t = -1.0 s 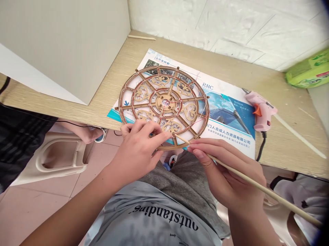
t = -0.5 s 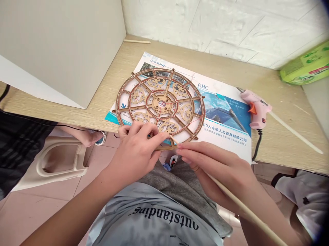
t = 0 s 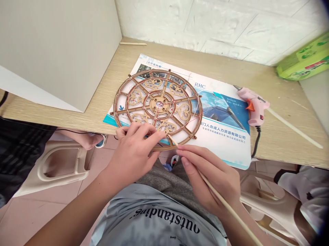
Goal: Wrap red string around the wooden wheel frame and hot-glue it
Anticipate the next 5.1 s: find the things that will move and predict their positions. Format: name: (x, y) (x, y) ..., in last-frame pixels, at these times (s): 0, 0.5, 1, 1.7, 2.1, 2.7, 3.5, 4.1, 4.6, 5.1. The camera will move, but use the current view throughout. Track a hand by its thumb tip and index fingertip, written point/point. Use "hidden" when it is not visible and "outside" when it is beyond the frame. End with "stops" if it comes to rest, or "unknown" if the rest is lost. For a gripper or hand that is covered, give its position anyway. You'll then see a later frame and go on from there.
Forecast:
long wooden stick: (216, 193) (209, 196) (215, 193) (229, 147) (236, 134) (229, 140) (232, 144) (233, 151) (237, 178) (217, 186)
left hand: (154, 145)/(163, 138) (154, 145)/(163, 140) (155, 145)/(164, 139) (155, 146)/(164, 139) (155, 146)/(164, 140) (156, 146)/(164, 140) (154, 146)/(164, 140) (155, 146)/(166, 140) (153, 147)/(165, 140) (154, 146)/(156, 142)
right hand: (184, 159)/(176, 153) (190, 173)/(179, 165) (193, 167)/(183, 162) (196, 139)/(191, 138) (207, 130)/(202, 128) (181, 137)/(179, 137) (189, 140)/(183, 139) (183, 143)/(177, 144) (189, 154)/(183, 149) (179, 154)/(172, 149)

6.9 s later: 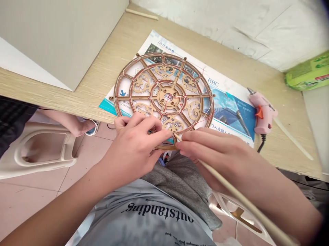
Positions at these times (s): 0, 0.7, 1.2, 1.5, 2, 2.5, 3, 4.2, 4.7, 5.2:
round wooden wheel frame: (166, 100) (168, 99) (169, 99) (169, 99) (170, 99) (169, 98) (172, 99) (172, 95) (178, 97) (171, 91)
long wooden stick: (231, 189) (232, 195) (226, 192) (222, 191) (237, 171) (259, 140) (248, 145) (233, 124) stops
pink hot glue gun: (263, 111) (263, 111) (263, 111) (263, 111) (263, 111) (263, 111) (263, 111) (266, 109) (290, 108) (249, 142)
left hand: (159, 142)/(168, 138) (160, 141)/(170, 137) (160, 141)/(170, 137) (160, 142)/(170, 138) (161, 142)/(170, 137) (156, 142)/(170, 135) (153, 143)/(162, 135) (165, 142)/(161, 140) (161, 135)/(159, 144) (145, 139)/(148, 136)
right hand: (190, 154)/(182, 157) (192, 159)/(190, 150) (188, 156)/(183, 147) (190, 161)/(185, 151) (195, 147)/(188, 143) (208, 130)/(200, 139) (196, 134)/(188, 140) (259, 123)/(272, 133) (285, 119)/(289, 128) (240, 151)/(241, 147)

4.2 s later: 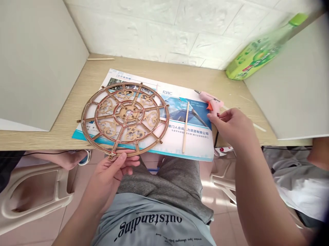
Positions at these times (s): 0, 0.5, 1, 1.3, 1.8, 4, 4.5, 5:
round wooden wheel frame: (126, 116) (128, 117) (122, 114) (119, 115) (119, 113) (127, 110) stops
pink hot glue gun: (212, 104) (224, 99) (186, 136) (165, 149) (159, 150) (157, 142) stops
left hand: (129, 152)/(132, 151) (120, 148)/(127, 155) (111, 154)/(113, 151) (123, 146)/(109, 127) (122, 144)/(106, 132) unknown
right hand: (209, 116)/(222, 121) (223, 108)/(228, 115) (184, 143)/(186, 140) (161, 153)/(167, 143) (155, 150)/(160, 148) (156, 147)/(151, 145) stops

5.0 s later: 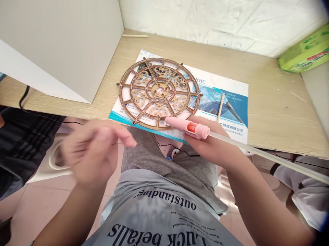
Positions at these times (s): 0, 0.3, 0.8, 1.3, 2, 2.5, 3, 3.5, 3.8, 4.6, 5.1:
pink hot glue gun: (188, 127) (187, 132) (189, 130) (189, 130) (192, 130) (192, 129) (193, 130) (200, 128) (204, 126) (259, 91) (254, 92)
left hand: (119, 128)/(129, 134) (144, 130)/(143, 123) (147, 130)/(147, 123) (147, 130)/(148, 123) (147, 130)/(148, 123) (147, 130)/(148, 123) (147, 130)/(148, 123) (148, 129)/(148, 123) (147, 129)/(148, 124) (147, 129)/(147, 122) (144, 131)/(148, 123)
right hand: (186, 131)/(180, 131) (182, 131)/(187, 137) (178, 129)/(178, 132) (178, 130)/(177, 132) (181, 130)/(183, 137) (181, 130)/(177, 130) (184, 130)/(183, 134) (190, 130)/(183, 126) (193, 130)/(185, 121) (253, 84)/(253, 97) (257, 91)/(260, 101)

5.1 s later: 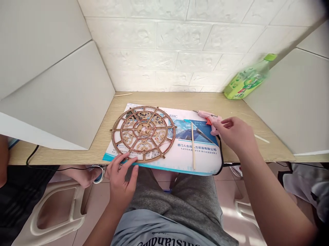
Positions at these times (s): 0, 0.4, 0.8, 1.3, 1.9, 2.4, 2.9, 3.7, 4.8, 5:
long wooden stick: (193, 145) (193, 145) (191, 149) (182, 152) (174, 154) (171, 143) (179, 141) (182, 137) (162, 136) (165, 137)
right hand: (210, 121)/(217, 127) (190, 142)/(186, 137) (189, 143)/(187, 139) (174, 145)/(168, 147) (162, 155)/(158, 154) (159, 148)/(160, 146) (166, 143)/(166, 142) (170, 136)/(170, 139) (152, 143)/(152, 148) (152, 146)/(150, 151)

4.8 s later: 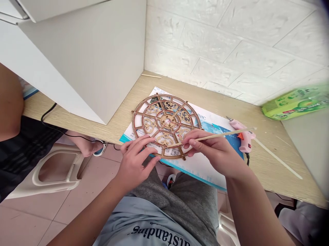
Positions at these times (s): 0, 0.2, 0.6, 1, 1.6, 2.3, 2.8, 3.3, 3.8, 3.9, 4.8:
long wooden stick: (208, 137) (214, 140) (214, 135) (204, 134) (209, 137) (214, 133) (218, 133) (232, 145) (228, 147) (230, 148) (217, 173)
left hand: (157, 154)/(157, 154) (157, 153)/(157, 154) (157, 154)/(157, 154) (158, 155)/(158, 151) (164, 155)/(164, 148) (165, 155)/(163, 148) (164, 155)/(164, 148) (165, 154)/(163, 147) (165, 155)/(161, 147) (165, 155)/(161, 147) (165, 155)/(168, 148)
right hand: (188, 141)/(183, 146) (189, 144)/(182, 148) (197, 135)/(191, 140) (190, 134)/(183, 140) (189, 139)/(184, 150) (197, 134)/(190, 141) (200, 133)/(192, 140) (215, 139)/(207, 142) (204, 143)/(196, 147) (202, 146)/(194, 150) (192, 161)/(180, 152)

